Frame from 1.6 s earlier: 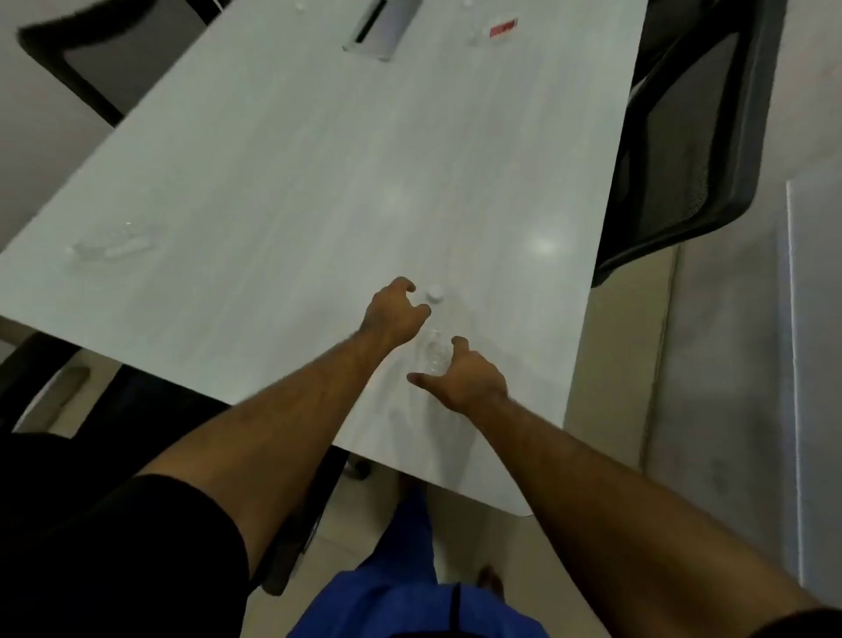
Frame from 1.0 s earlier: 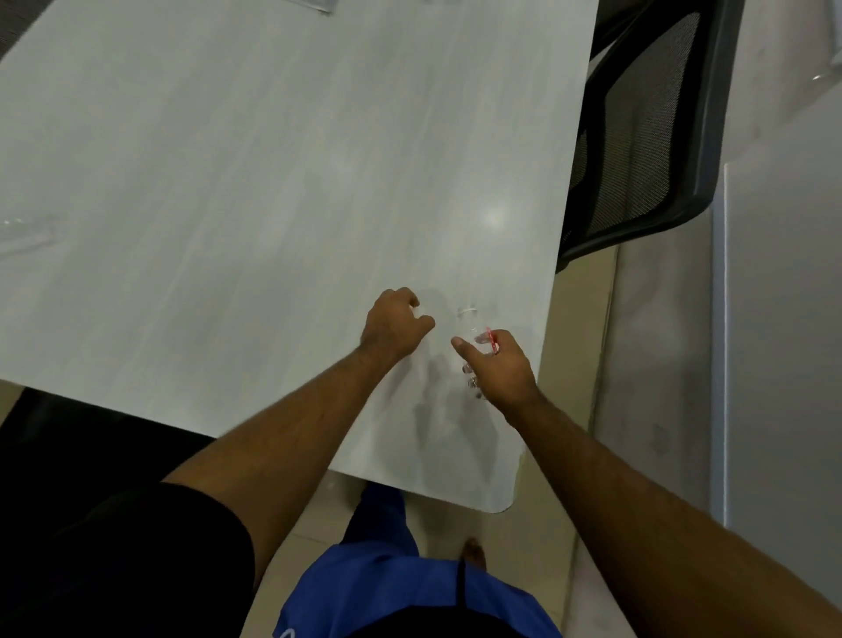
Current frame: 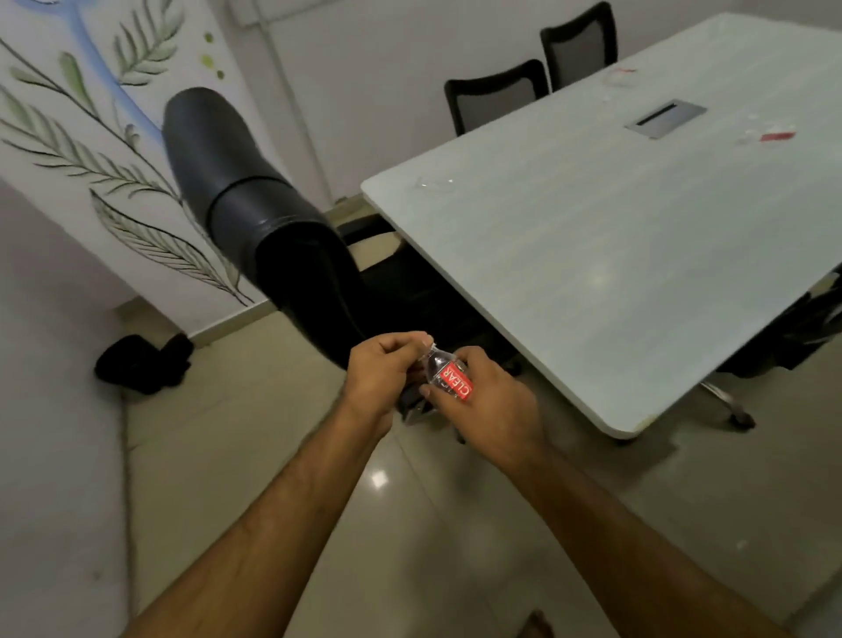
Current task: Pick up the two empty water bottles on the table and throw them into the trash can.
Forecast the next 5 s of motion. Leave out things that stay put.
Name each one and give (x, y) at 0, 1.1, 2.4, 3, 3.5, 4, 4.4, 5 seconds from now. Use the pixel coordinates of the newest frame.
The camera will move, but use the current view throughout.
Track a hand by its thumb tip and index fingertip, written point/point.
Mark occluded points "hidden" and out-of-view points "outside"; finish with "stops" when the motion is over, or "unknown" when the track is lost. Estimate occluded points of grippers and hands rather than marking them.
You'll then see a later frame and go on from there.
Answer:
clear plastic bottle with red label: (447, 374) (40, 272) (301, 130) (387, 155) (368, 160) (220, 176) (88, 201) (16, 239)
clear plastic bottle with red label: (435, 183) (435, 183) (435, 183) (435, 183) (407, 174) (249, 189) (94, 205) (6, 251)
white bottle cap: (426, 342) (3, 240) (311, 106) (405, 147) (381, 156) (212, 181) (57, 203) outside
left hand: (425, 342)/(430, 338) (5, 238)/(21, 230) (311, 105)/(316, 109) (423, 165)/(439, 164) (399, 165)/(421, 174) (239, 179)/(250, 193) (88, 192)/(79, 212) (2, 243)/(6, 249)
right hand: (421, 388)/(448, 363) (22, 242)/(9, 271) (303, 112)/(308, 128) (389, 155)/(389, 155) (364, 157)/(370, 164) (214, 176)/(223, 182) (82, 204)/(86, 204) (14, 238)/(16, 243)

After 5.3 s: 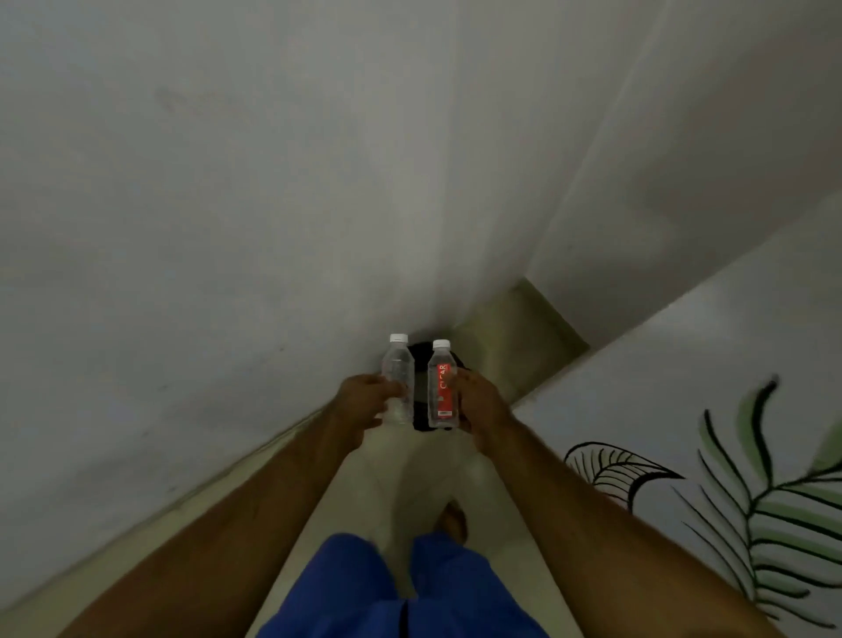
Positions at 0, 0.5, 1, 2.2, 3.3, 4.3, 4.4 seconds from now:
clear plastic bottle with red label: (397, 380) (415, 366) (425, 367) hidden hidden hidden hidden
white bottle cap: (441, 345) (452, 361) (443, 367) hidden hidden hidden hidden
left hand: (405, 390)/(397, 385) (424, 365)/(414, 364) (430, 374)/(417, 367) unknown

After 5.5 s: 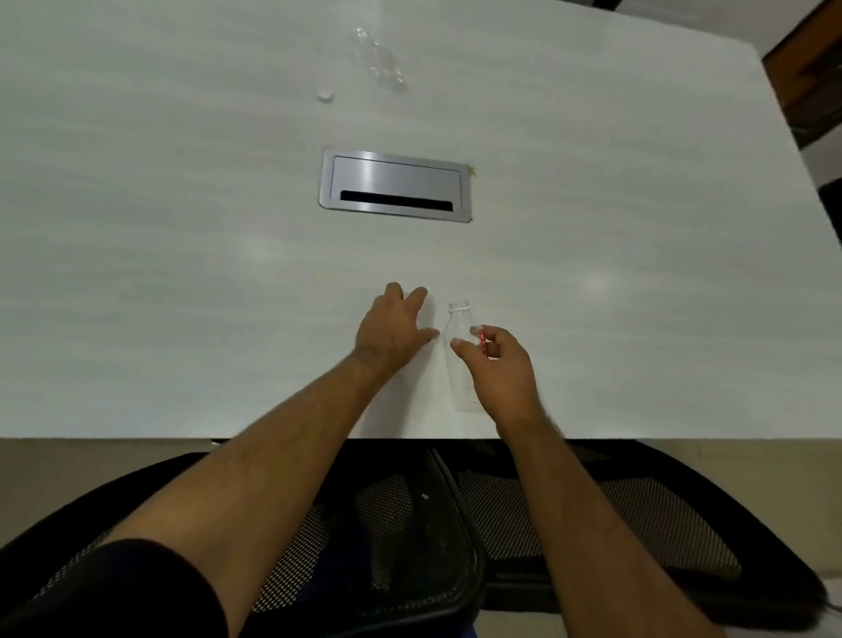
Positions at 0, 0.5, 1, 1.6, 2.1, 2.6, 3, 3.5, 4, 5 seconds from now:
clear plastic bottle with red label: (464, 355) (462, 462) outside outside outside outside outside outside outside outside
left hand: (431, 324)/(417, 295) (400, 391)/(396, 358) unknown
right hand: (457, 339)/(471, 329) (449, 456)/(465, 419) outside unknown

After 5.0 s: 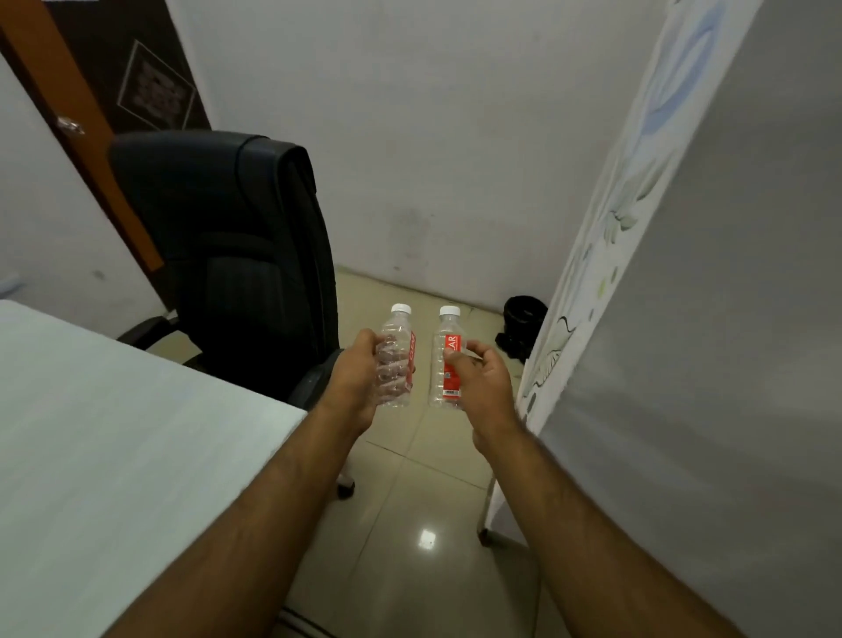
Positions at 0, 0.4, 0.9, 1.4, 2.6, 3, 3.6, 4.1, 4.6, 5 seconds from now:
clear plastic bottle with red label: (447, 358) (452, 253) (494, 196) (539, 210) (528, 284) hidden hidden hidden hidden hidden
clear plastic bottle with red label: (395, 357) (418, 250) (472, 185) (529, 204) (525, 282) hidden hidden hidden hidden hidden
white bottle cap: (450, 310) (454, 222) (502, 175) (551, 200) (535, 283) hidden hidden hidden hidden hidden
left hand: (383, 339)/(408, 348) (417, 229)/(423, 243) (480, 180)/(478, 182) (531, 199)/(528, 201) (520, 280)/(522, 282) (513, 204)/(513, 206) (383, 86)/(379, 85) (240, 65)/(234, 64) (135, 75)/(128, 74) (29, 94)/(17, 94)
right hand: (449, 350)/(459, 341) (452, 246)/(459, 246) (495, 186)/(501, 192) (539, 205)/(543, 210) (529, 282)/(529, 284) (523, 203)/(522, 203) (398, 84)/(396, 85) (262, 58)/(259, 60) (146, 64)/(142, 68) (30, 84)/(28, 88)

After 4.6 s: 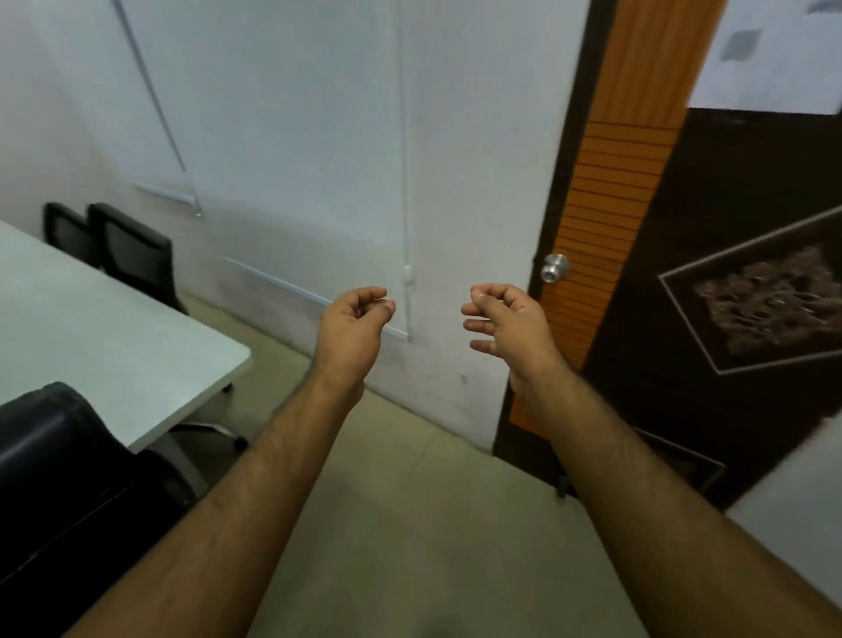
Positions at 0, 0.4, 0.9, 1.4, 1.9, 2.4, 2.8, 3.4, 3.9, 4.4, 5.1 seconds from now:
left hand: (390, 304)/(387, 293) (276, 243)/(272, 237) (189, 212)/(183, 210) (136, 191)/(124, 193) (53, 204)/(42, 207) (9, 219)/outside outside (8, 289)/outside outside outside outside
right hand: (477, 294)/(471, 293) (325, 230)/(323, 233) (220, 191)/(218, 196) (153, 174)/(151, 180) (61, 185)/(59, 189) outside outside outside outside outside outside

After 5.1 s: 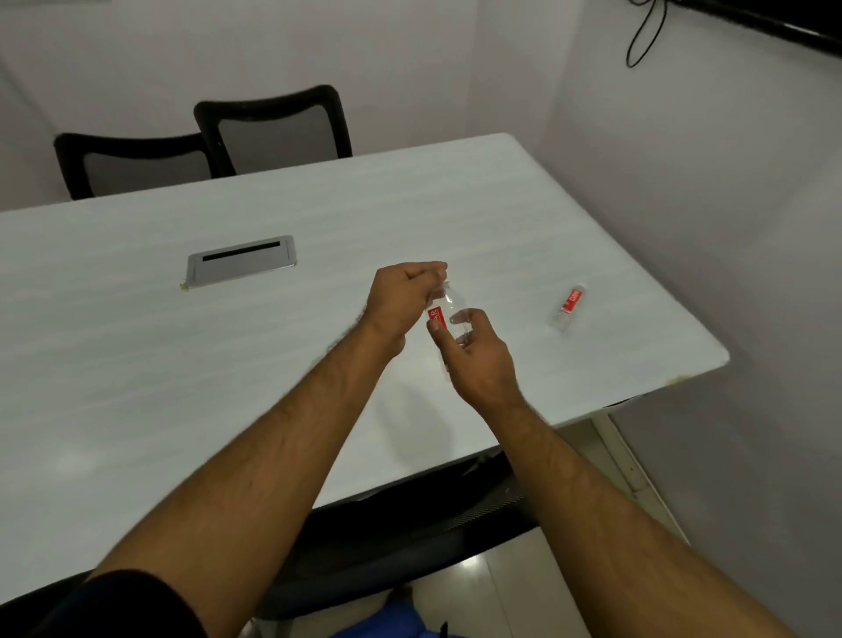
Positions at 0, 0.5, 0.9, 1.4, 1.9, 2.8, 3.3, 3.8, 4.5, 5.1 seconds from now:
clear plastic bottle with red label: (446, 313) (508, 316) (576, 319) (623, 323) (569, 311) outside outside outside outside outside
clear plastic bottle with red label: (568, 306) (568, 306) (568, 306) (573, 298) (518, 306) outside hidden hidden hidden outside
white bottle cap: (439, 278) (494, 287) (570, 278) (632, 283) (574, 271) outside hidden hidden hidden outside
left hand: (439, 271)/(442, 265) (500, 269)/(494, 277) (569, 276)/(575, 272) (597, 286)/(569, 285) (557, 298)/(531, 306) outside unknown
right hand: (438, 319)/(456, 321) (502, 311)/(529, 306) (597, 287)/(579, 313) (648, 294)/(626, 313) (589, 283)/(572, 305) outside unknown

